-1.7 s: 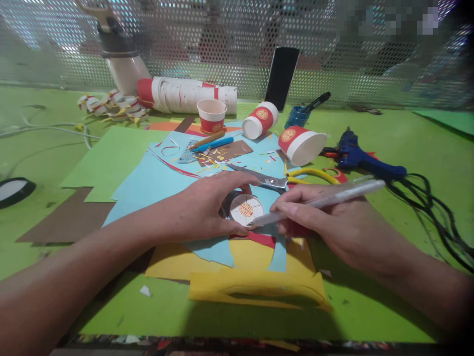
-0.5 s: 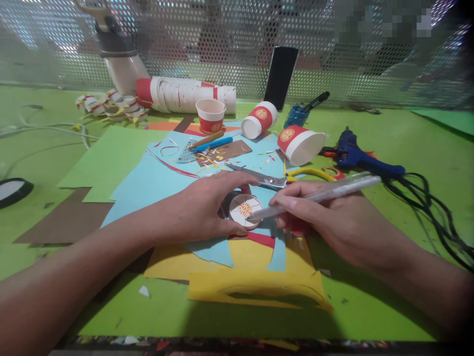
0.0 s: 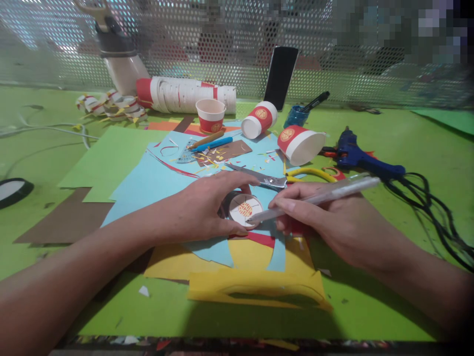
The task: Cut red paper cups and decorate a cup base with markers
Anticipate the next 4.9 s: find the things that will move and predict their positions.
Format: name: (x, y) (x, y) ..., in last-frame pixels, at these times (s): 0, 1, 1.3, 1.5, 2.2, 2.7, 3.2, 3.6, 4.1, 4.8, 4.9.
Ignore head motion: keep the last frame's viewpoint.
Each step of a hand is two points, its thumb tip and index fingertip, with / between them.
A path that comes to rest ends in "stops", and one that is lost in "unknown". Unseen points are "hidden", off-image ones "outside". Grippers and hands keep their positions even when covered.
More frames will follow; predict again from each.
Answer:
round white paper cup base: (245, 211) (245, 211) (245, 211) (245, 211) (251, 194) (258, 192) (267, 186) (263, 197) (256, 196) (245, 199) (243, 201)
white pen: (314, 200) (315, 201) (318, 202) (317, 198) (343, 194) (359, 210) (379, 185) (361, 200) (360, 202) (354, 167) (343, 171)
left hand: (249, 233)/(261, 185) (250, 232)/(263, 187) (249, 232)/(261, 187) (250, 232)/(263, 187) (257, 218)/(276, 145) (264, 214)/(291, 135) (263, 214)/(285, 134) (264, 221)/(292, 163) (263, 225)/(259, 193) (259, 228)/(239, 199) (262, 236)/(237, 198)
right hand: (276, 201)/(274, 217) (273, 201)/(273, 216) (277, 201)/(277, 218) (280, 197)/(278, 212) (294, 184)/(279, 179) (286, 193)/(276, 204) (295, 185)/(285, 192) (285, 189)/(280, 197) (289, 192)/(277, 195) (315, 157)/(303, 141) (312, 157)/(300, 145)

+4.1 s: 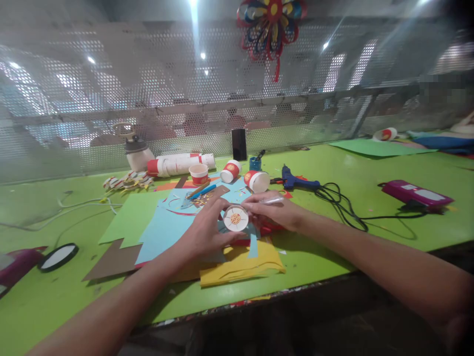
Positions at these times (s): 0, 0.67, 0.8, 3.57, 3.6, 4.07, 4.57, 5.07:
round white paper cup base: (236, 218) (231, 223) (230, 225) (230, 224) (230, 224) (230, 224) (232, 226) (231, 228)
white pen: (268, 203) (269, 189) (267, 191) (304, 213) stops
left hand: (241, 232)/(234, 213) (242, 238)/(226, 222) (244, 242)/(225, 222) unknown
right hand: (244, 206)/(242, 211) (258, 187)/(252, 181) (257, 188)/(251, 183) (329, 201)/(319, 199) (329, 201)/(319, 199) (331, 201)/(318, 201) (267, 186)/(263, 189) (259, 189)/(255, 192)

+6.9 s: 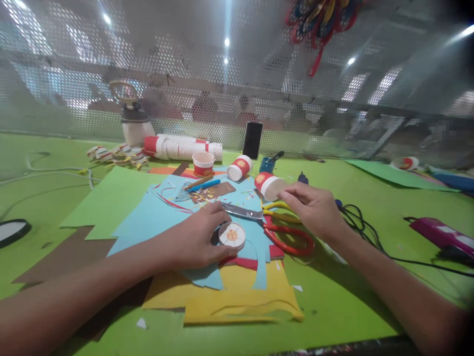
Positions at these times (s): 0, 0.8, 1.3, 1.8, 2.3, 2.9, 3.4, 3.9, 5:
left hand: (238, 248)/(229, 235) (232, 255)/(225, 239) (233, 259)/(229, 234) (233, 253)/(228, 237) (232, 250)/(227, 235) (228, 249)/(225, 231) (223, 249)/(224, 230) (227, 247)/(227, 230) (235, 247)/(242, 214)
right hand: (282, 194)/(278, 197) (301, 176)/(298, 172) (296, 179)/(292, 177) (291, 185)/(284, 185) (285, 195)/(278, 194) (282, 198)/(274, 198) (280, 200)/(272, 200) (274, 208)/(267, 211) (270, 211)/(263, 212)

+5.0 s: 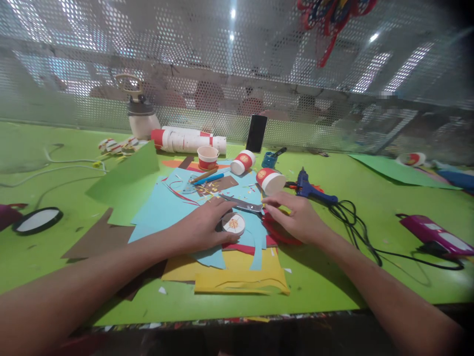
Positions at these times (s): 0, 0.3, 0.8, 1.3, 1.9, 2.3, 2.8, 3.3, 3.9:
red paper cup with trimmed rim: (270, 181) (270, 181) (270, 181) (270, 181) (270, 181) (270, 181) (270, 181) (266, 181) (267, 165)
right hand: (269, 206)/(262, 207) (282, 192)/(276, 188) (303, 175)/(299, 172) (299, 177)/(296, 173) (304, 172)/(301, 169) (300, 167)/(298, 167) (299, 157)/(300, 155) (261, 182)/(274, 167) (265, 164)/(271, 156)

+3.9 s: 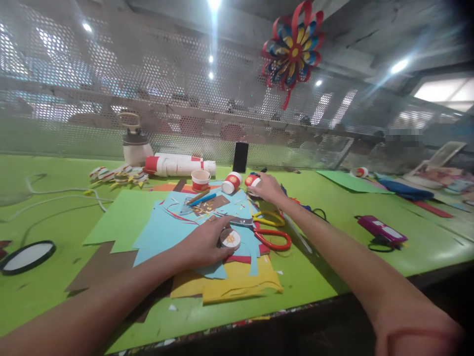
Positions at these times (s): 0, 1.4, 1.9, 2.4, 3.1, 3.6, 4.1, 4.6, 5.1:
small blue paint jar: (254, 179) (254, 179) (254, 179) (253, 175) (242, 194) (241, 208) stops
black marker with blue tip: (263, 170) (263, 170) (263, 170) (259, 170) (257, 186) (254, 201) (252, 195) (262, 196) (251, 212)
left hand: (234, 246)/(238, 219) (233, 251)/(238, 222) (233, 255)/(239, 222) (232, 257)/(239, 223) (233, 255)/(241, 222) (237, 260)/(242, 223) (236, 255)/(240, 224) stops
right hand: (252, 183)/(256, 176) (268, 169)/(269, 167) unknown

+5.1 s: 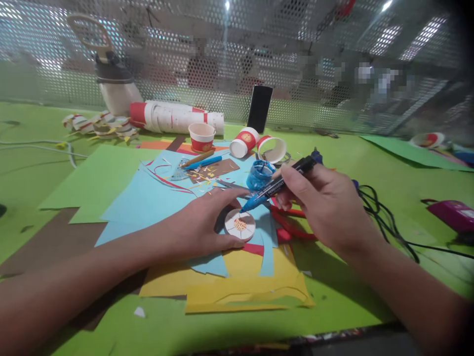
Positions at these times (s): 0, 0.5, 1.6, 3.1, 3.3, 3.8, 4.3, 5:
black marker with blue tip: (277, 184) (274, 190) (265, 198) stops
right hand: (280, 169)/(285, 193) (272, 180)/(278, 197) (263, 193)/(263, 197) (262, 192)/(265, 196) (263, 192)/(265, 196) (263, 194)/(265, 196) stops

